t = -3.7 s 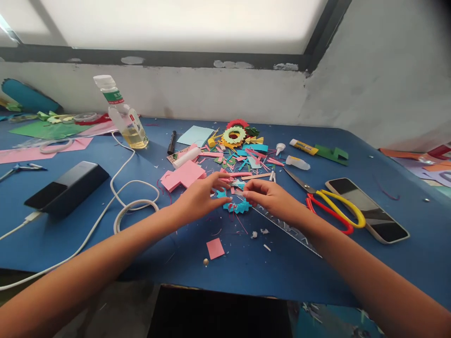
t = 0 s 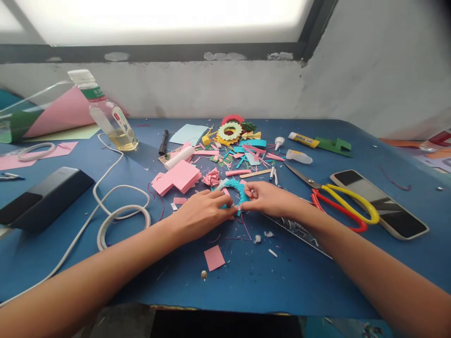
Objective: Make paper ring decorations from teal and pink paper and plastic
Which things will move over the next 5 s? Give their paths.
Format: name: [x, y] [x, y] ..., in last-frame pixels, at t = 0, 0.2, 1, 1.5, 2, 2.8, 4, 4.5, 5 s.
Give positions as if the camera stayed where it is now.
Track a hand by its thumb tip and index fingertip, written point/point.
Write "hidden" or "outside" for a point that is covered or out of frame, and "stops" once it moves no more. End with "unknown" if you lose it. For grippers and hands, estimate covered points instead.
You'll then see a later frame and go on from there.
teal paper ring: [232, 192] [232, 192] [232, 192] [233, 193] [233, 194] [240, 185] [250, 147] [214, 79] [234, 57]
pink folded paper tassel: [211, 177] [211, 177] [211, 177] [211, 177] [211, 177] hidden [229, 189] [207, 160] [219, 142]
left hand: [232, 217]/[238, 211] [233, 217]/[234, 213] [231, 216]/[238, 213] [233, 217]/[237, 214] [232, 216]/[237, 211] [229, 188]/[233, 188] [267, 89]/[246, 109] outside outside
right hand: [241, 208]/[251, 197] [242, 207]/[251, 197] [242, 207]/[252, 198] [242, 209]/[252, 199] [247, 207]/[249, 202] [251, 189]/[247, 186] [308, 143]/[278, 161] [274, 160]/[271, 151] unknown

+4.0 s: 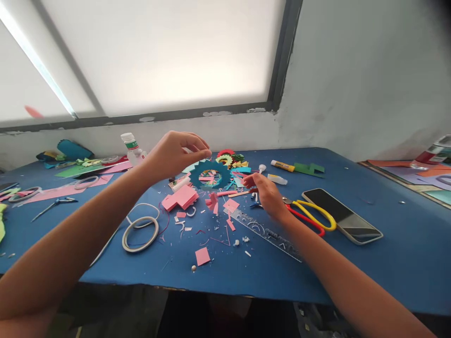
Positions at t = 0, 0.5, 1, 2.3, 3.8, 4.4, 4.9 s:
teal paper ring: [210, 176] [194, 148] [204, 137] [220, 150] [159, 213] [151, 222] [147, 216]
pink folded paper tassel: [212, 202] [199, 184] [207, 172] [235, 196] [224, 220] [220, 225] [218, 226]
left hand: [211, 154]/[208, 159] [196, 118]/[191, 120] [205, 110]/[200, 114] [211, 110]/[210, 123] [127, 201]/[135, 209] [133, 205]/[143, 209] [124, 209]/[127, 209]
right hand: [254, 172]/[245, 183] [248, 183]/[247, 177] unknown

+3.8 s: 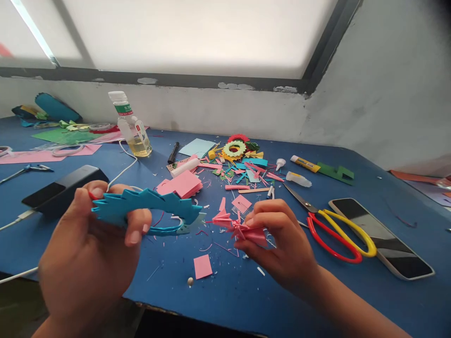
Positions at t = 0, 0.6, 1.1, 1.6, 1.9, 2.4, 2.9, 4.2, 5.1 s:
teal paper ring: [147, 210] [134, 223] [130, 210] [145, 213] [161, 227] [164, 231] hidden [174, 251] [174, 251]
pink folded paper tassel: [238, 228] [228, 233] [224, 234] [219, 235] [209, 238] [206, 239] [210, 231] [211, 224] [208, 221]
left hand: [89, 191]/[99, 208] [103, 197]/[118, 208] [90, 200]/[91, 202] [106, 200]/[108, 215] [131, 206]/[137, 213] [134, 209]/[133, 204] [207, 230]/[209, 236] [211, 229]/[210, 235] [211, 238]/[212, 233]
right hand: [239, 242]/[247, 228] [242, 241]/[261, 244] [240, 248]/[255, 244] [240, 243]/[249, 240] [223, 241]/[229, 240] [221, 242]/[220, 237] [218, 238]/[218, 228] [218, 236]/[218, 214] [218, 229]/[220, 213]

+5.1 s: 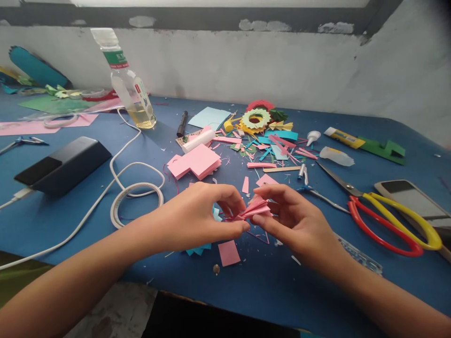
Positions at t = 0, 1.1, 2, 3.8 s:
pink folded paper tassel: [252, 209] [244, 217] [242, 214] [218, 250]
white tape roll: [137, 207] [137, 207] [137, 207] [94, 240]
left hand: [245, 227]/[244, 220] [243, 205]/[239, 222] [242, 202]/[239, 219] [66, 278]/[80, 232]
right hand: [254, 217]/[254, 196] [252, 216]/[241, 207] [252, 214]/[248, 207] unknown

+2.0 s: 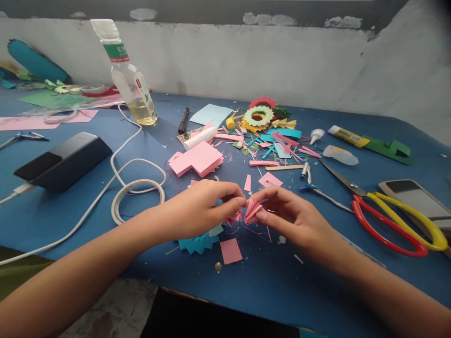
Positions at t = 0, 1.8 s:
pink folded paper tassel: [247, 212] [222, 249]
white tape roll: [138, 202] [43, 263]
left hand: [246, 200]/[242, 217] [67, 275]/[81, 228]

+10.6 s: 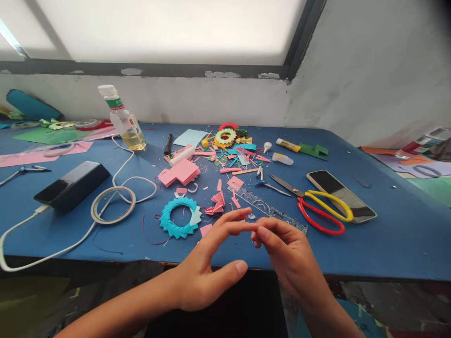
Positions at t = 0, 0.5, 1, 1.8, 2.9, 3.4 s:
pink folded paper tassel: [216, 204] [216, 204] [216, 204] [222, 197] stops
small piece of tape: [255, 228] [252, 232] [250, 201] [232, 192] hidden hidden
left hand: [245, 268]/[256, 229] [235, 261]/[256, 235] [216, 199]/[226, 201] [225, 192]/[226, 189] stops
right hand: [255, 231]/[251, 232] [253, 236]/[253, 240] [250, 198]/[251, 203] [235, 193]/[234, 197] [231, 195]/[232, 204] [233, 194]/[232, 199]

